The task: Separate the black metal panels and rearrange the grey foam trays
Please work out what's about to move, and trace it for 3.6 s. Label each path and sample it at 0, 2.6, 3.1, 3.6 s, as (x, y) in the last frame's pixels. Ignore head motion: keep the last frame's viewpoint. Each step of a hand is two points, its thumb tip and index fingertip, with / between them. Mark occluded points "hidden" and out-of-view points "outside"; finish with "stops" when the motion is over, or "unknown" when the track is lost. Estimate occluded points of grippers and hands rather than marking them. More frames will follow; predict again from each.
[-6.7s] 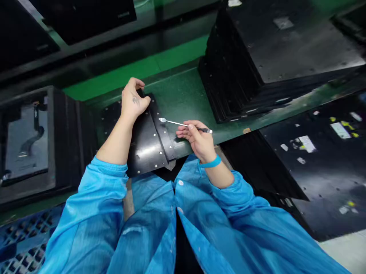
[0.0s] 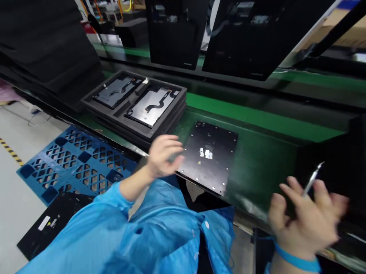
metal pry tool: (312, 180) hidden hidden (250, 164)

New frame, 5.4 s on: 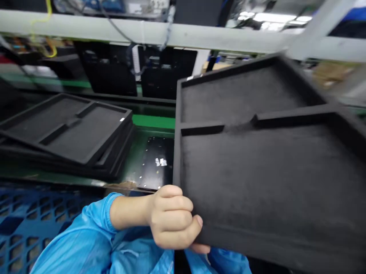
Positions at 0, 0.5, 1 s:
empty grey foam tray: (263, 145) (133, 118) (109, 124)
small black suction cup: hidden (187, 183) (173, 184)
left hand: (206, 246)/(196, 221) (123, 194)/(113, 185) (127, 200)/(131, 200)

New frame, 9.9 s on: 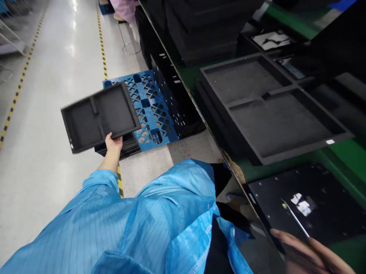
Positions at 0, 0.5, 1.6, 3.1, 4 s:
empty grey foam tray: (100, 116) (129, 139) hidden (288, 97) (308, 83)
left hand: (114, 132)/(116, 131) (172, 150)/(163, 155) unknown

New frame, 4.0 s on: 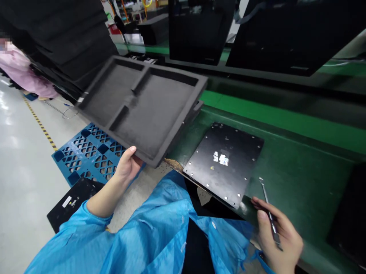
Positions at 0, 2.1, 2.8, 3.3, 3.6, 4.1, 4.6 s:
metal pry tool: (270, 213) (261, 204) (265, 199) (302, 206) (302, 201) (298, 199) (295, 196)
black metal panel with torn white label: (224, 162) (224, 162) (224, 162) (219, 153) (213, 151) stops
empty grey foam tray: (140, 105) hidden (155, 99) (167, 102) stops
small black suction cup: hidden hidden hidden (265, 140) (266, 134) (270, 134) (266, 133)
right hand: (257, 211)/(255, 204) (248, 199)/(249, 195) (256, 200)/(256, 194) (308, 209)/(295, 201) (315, 205)/(294, 194) (308, 198)/(283, 186) (308, 196)/(281, 186)

